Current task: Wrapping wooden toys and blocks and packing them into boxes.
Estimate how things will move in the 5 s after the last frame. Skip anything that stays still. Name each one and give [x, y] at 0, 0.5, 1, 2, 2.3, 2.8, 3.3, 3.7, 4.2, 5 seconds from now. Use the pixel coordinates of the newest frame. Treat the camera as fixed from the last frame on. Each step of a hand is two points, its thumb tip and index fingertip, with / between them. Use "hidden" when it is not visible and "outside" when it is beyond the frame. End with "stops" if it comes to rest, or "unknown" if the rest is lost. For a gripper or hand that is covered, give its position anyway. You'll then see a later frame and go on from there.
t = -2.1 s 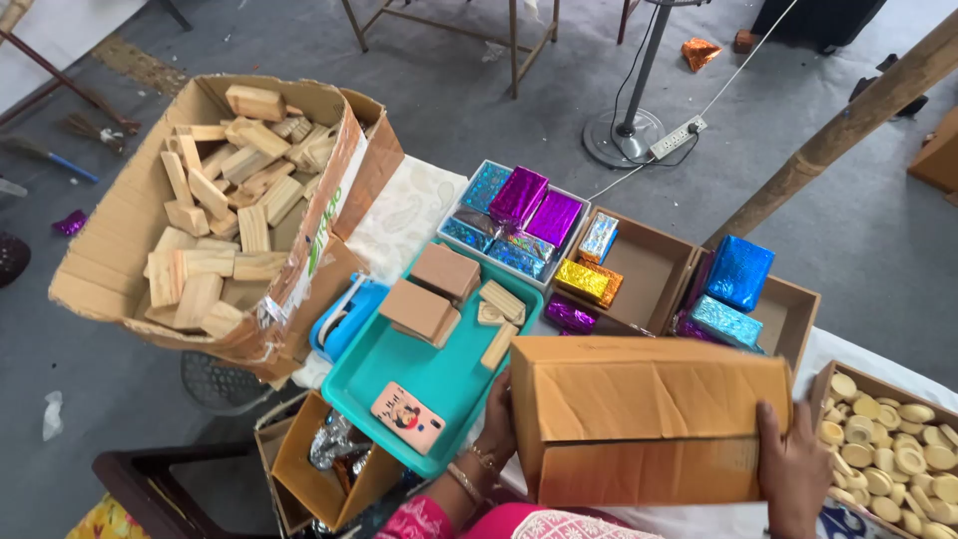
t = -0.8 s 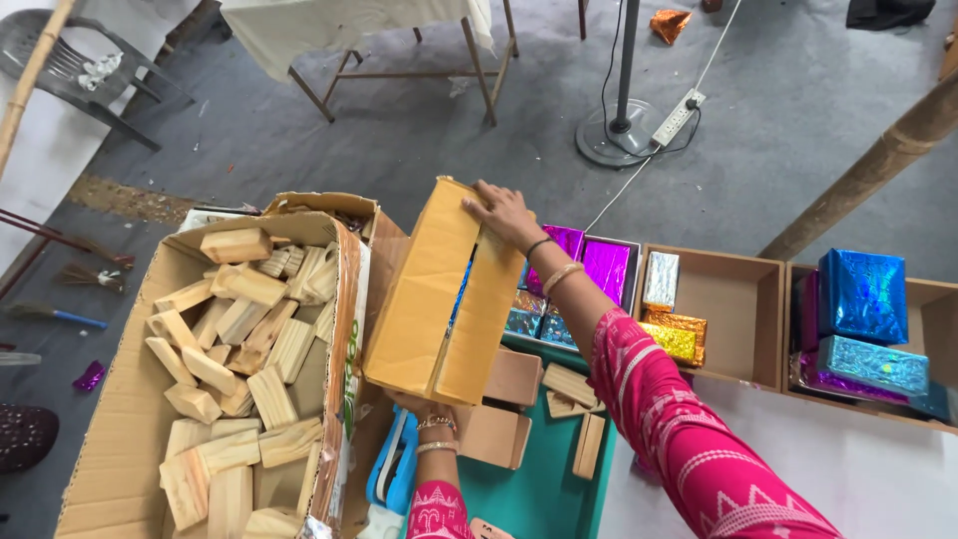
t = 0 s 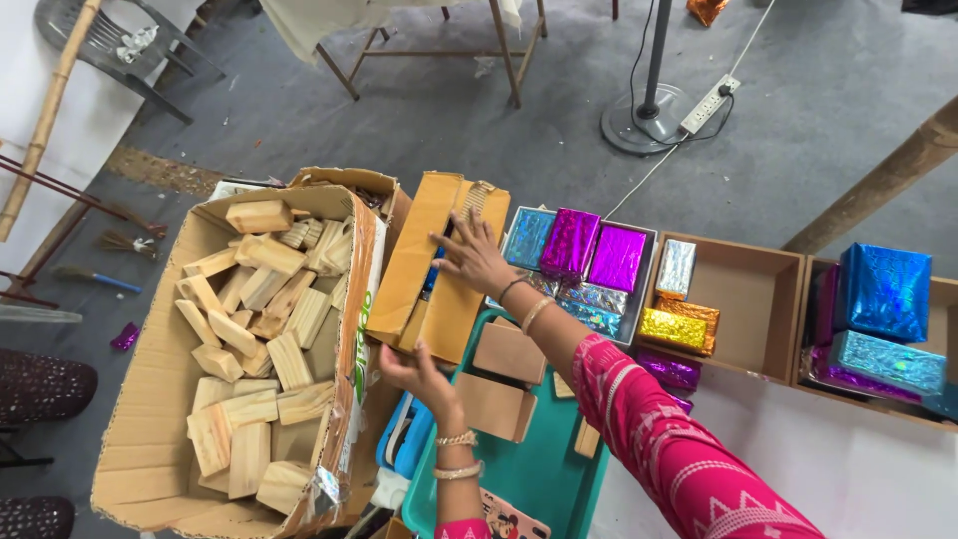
closed brown cardboard carton: [437, 266] [444, 271] [449, 265] [444, 266] [456, 268] [465, 259] stops
large open carton of wooden blocks: [251, 359] [251, 359] [251, 359] [250, 339] [273, 363] [308, 342] [332, 325] stops
left hand: [409, 348]/[385, 345] [440, 304]/[406, 294] [424, 296]/[395, 287] [325, 333]/[314, 326] [363, 363]/[349, 357] [446, 360]/[421, 341] [697, 492]/[706, 461] [685, 486]/[697, 450] [687, 487]/[696, 450] [672, 463]/[675, 448]
right hand: [433, 262]/[431, 231] [588, 413]/[578, 392] [753, 504]/[741, 487] [459, 376]/[426, 338] [458, 386]/[426, 342] [648, 471]/[639, 460] outside outside outside outside

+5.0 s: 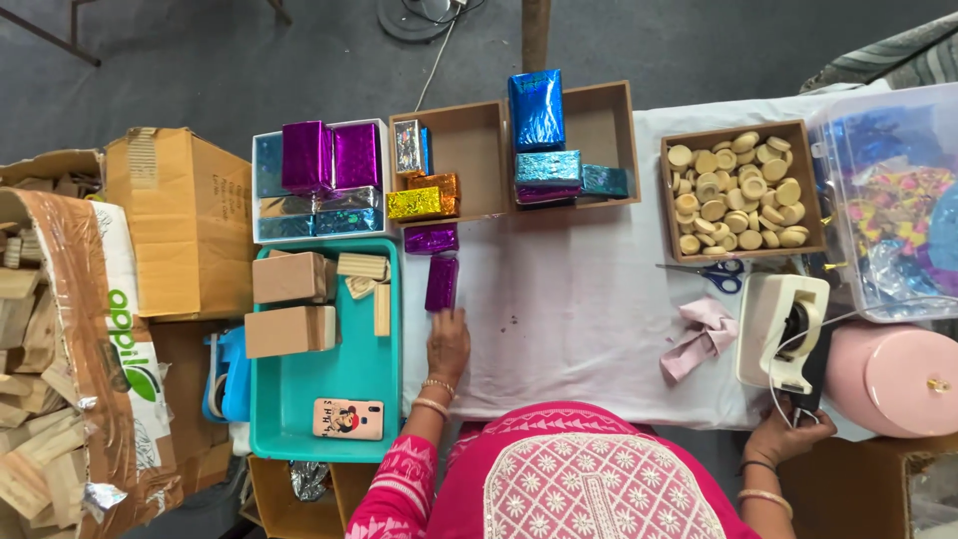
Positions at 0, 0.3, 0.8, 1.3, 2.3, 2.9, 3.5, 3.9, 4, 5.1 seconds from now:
small purple foil-wrapped block: [442, 283] [443, 281] [483, 262] [494, 231] [490, 190] stops
small purple foil-wrapped block: [431, 240] [431, 240] [431, 240] [431, 240] [419, 237] [435, 245] [479, 232] [474, 136] [475, 134] [486, 138]
left hand: [466, 330]/[466, 317] [458, 304]/[426, 282] [484, 286]/[466, 256] [500, 252]/[478, 228] [463, 246]/[452, 225] [438, 264]/[427, 233] [483, 261]/[464, 226] [491, 159]/[459, 129] [491, 156]/[460, 127] [499, 161]/[473, 132]
right hand: [785, 392]/[812, 410] [761, 415]/[803, 434] [619, 372]/[628, 363] [602, 327]/[606, 318] [604, 326]/[610, 317] stops

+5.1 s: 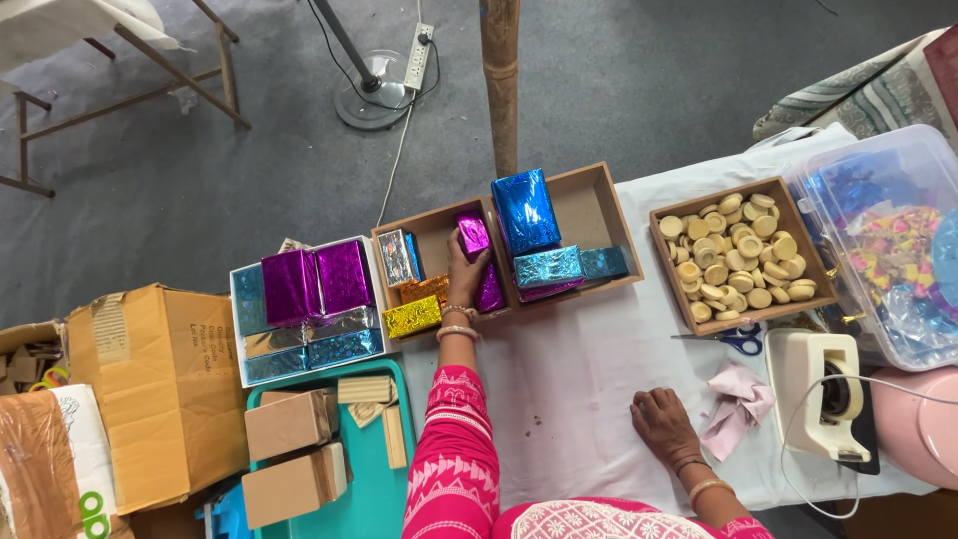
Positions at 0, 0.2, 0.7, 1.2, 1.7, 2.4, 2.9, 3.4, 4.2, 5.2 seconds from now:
small purple foil-wrapped block: [473, 234] [471, 233] [463, 240] [454, 230] [457, 239] stops
small light blue foil-wrapped block: [602, 264] [602, 264] [602, 264] [602, 264] [602, 264] [598, 259] [614, 277] [464, 229] [453, 230] [453, 230]
left hand: [487, 250]/[457, 226] [486, 245]/[458, 228] [452, 241]/[453, 224] [461, 247]/[441, 228] [476, 271]/[476, 268] [613, 264]/[612, 247] [577, 298]/[602, 268] [450, 250]/[456, 226] [531, 464]/[509, 425] [370, 438]/[365, 441]
right hand: [634, 408]/[637, 401] [633, 408]/[636, 401] [634, 408]/[637, 401] [634, 406]/[637, 399] [633, 407]/[637, 399] [638, 407]/[641, 401] [638, 411]/[641, 405] [639, 413]/[642, 406] [631, 413]/[634, 406] [699, 419]/[704, 397]

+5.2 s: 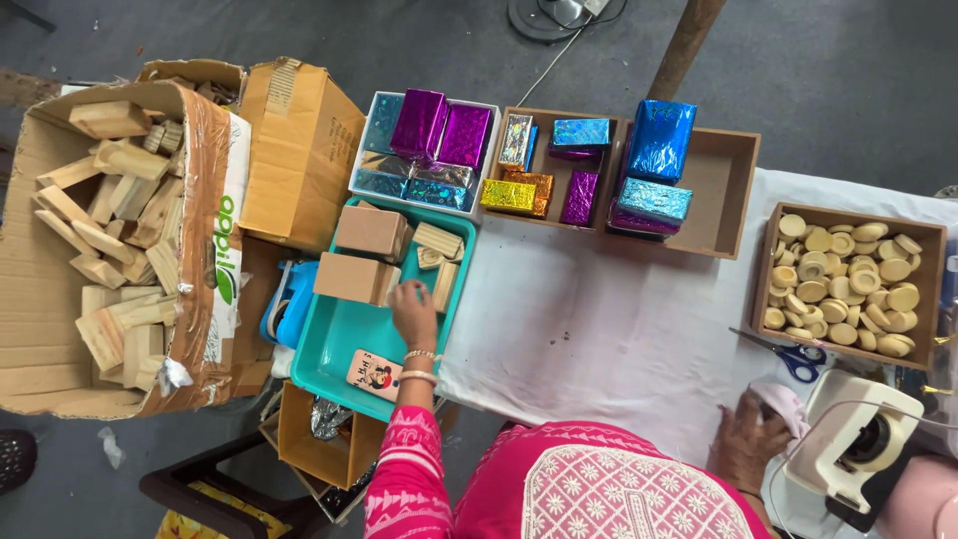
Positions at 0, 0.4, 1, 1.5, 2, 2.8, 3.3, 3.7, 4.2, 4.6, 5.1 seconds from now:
pale pink wiping cloth: [778, 406] [785, 405] [719, 385] [651, 336] [644, 341] [650, 335] [642, 287] [585, 295] [601, 306] [581, 312] [585, 296]
wooden base block with two round holes: [446, 286] [446, 286] [438, 289] [513, 319] [625, 375] [599, 330] [585, 306] [563, 315] [570, 318] [569, 322] [575, 326]
flat wooden lid piece: hidden hidden hidden [502, 308] [606, 359] [573, 301] [575, 336] [571, 339] [560, 355] [559, 367] [570, 361]
left hand: [424, 286]/[419, 287] [364, 276]/[352, 273] [440, 290]/[427, 289] [506, 315]/[497, 300] [616, 375]/[615, 349] [583, 315]/[586, 313] [561, 330]/[577, 311] [564, 334]/[576, 314] [573, 342]/[556, 306] [581, 343]/[569, 305] [585, 338]/[570, 305]
right hand: [723, 413]/[739, 397] [742, 419]/[771, 401] [703, 406]/[722, 385] [648, 352]/[653, 329] [662, 340]/[642, 335] [655, 321]/[649, 318] [636, 273]/[644, 272] [585, 322]/[581, 302] [596, 326]/[599, 316] [580, 334]/[579, 322] [583, 315]/[585, 302]

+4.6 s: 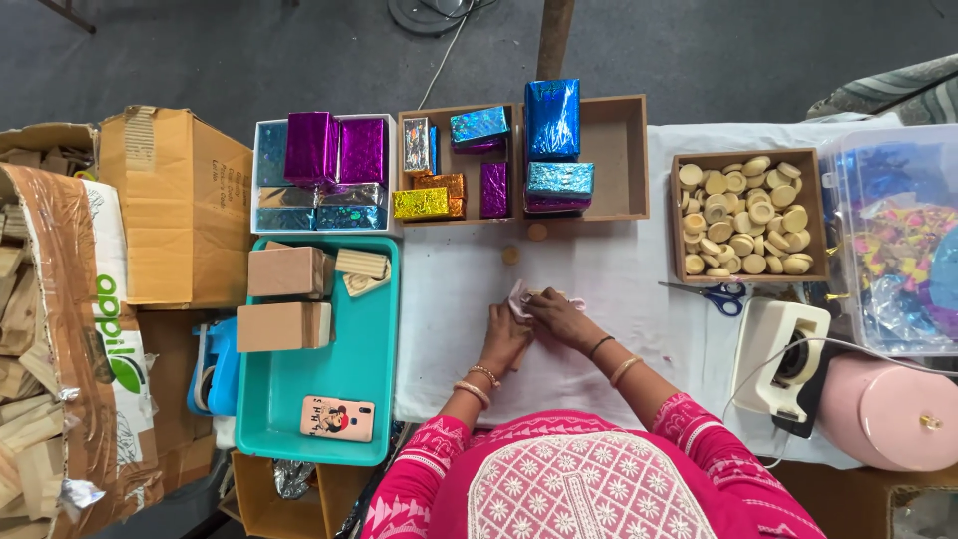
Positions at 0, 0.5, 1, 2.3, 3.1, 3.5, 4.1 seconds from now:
pale pink wiping cloth: [524, 301] [523, 285] [549, 317] [629, 300] [572, 306] [578, 317] [625, 325]
wooden base block with two round holes: [516, 313] [523, 315] [540, 292] [556, 275] stops
flat wooden lid piece: [516, 359] [526, 350] [535, 341] [534, 305] stops
small round wooden cap: [509, 256] [509, 256] [509, 256] [511, 238] [557, 308] [569, 327] [570, 273]
left hand: [533, 330]/[513, 296] [535, 325]/[514, 296] [542, 311]/[517, 292] [513, 258]/[517, 236] [557, 314]/[556, 298] [574, 336]/[573, 307] [570, 287]/[565, 261]
right hand: [528, 322]/[525, 310] [527, 303]/[526, 290] [558, 293]/[544, 290] [632, 316]/[638, 298] [563, 325]/[572, 315] [574, 325]/[578, 309] [637, 314]/[637, 310]

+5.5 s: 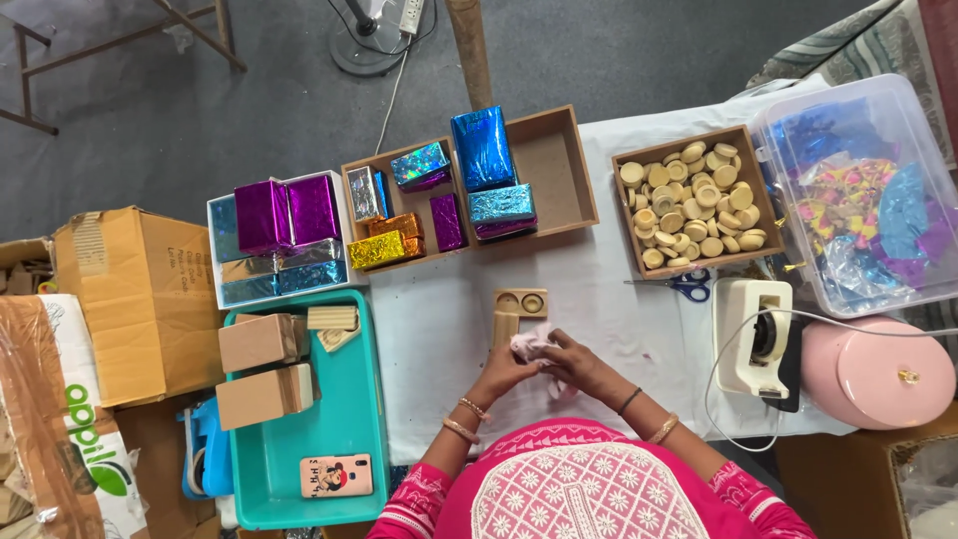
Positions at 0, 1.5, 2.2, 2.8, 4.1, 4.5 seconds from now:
pale pink wiping cloth: [534, 346] [595, 316] [603, 310] [612, 302] [647, 295] [648, 278]
wooden base block with two round holes: [521, 302] [521, 302] [514, 321] [516, 296] [509, 289] [509, 289]
flat wooden lid piece: [503, 332] [503, 332] [509, 315] [516, 290] [508, 282] [508, 282]
small round wooden cap: [522, 350] [512, 298] hidden hidden hidden hidden
left hand: [542, 366]/[541, 349] [514, 291]/[504, 289] [531, 342]/[509, 324] [513, 320]/[492, 289] [494, 442]/[470, 409] [440, 466]/[432, 457]
right hand: [541, 369]/[530, 351] [585, 319]/[591, 293] [538, 325]/[534, 300] [589, 337]/[582, 319] [638, 332]/[630, 320] [627, 323]/[628, 308]

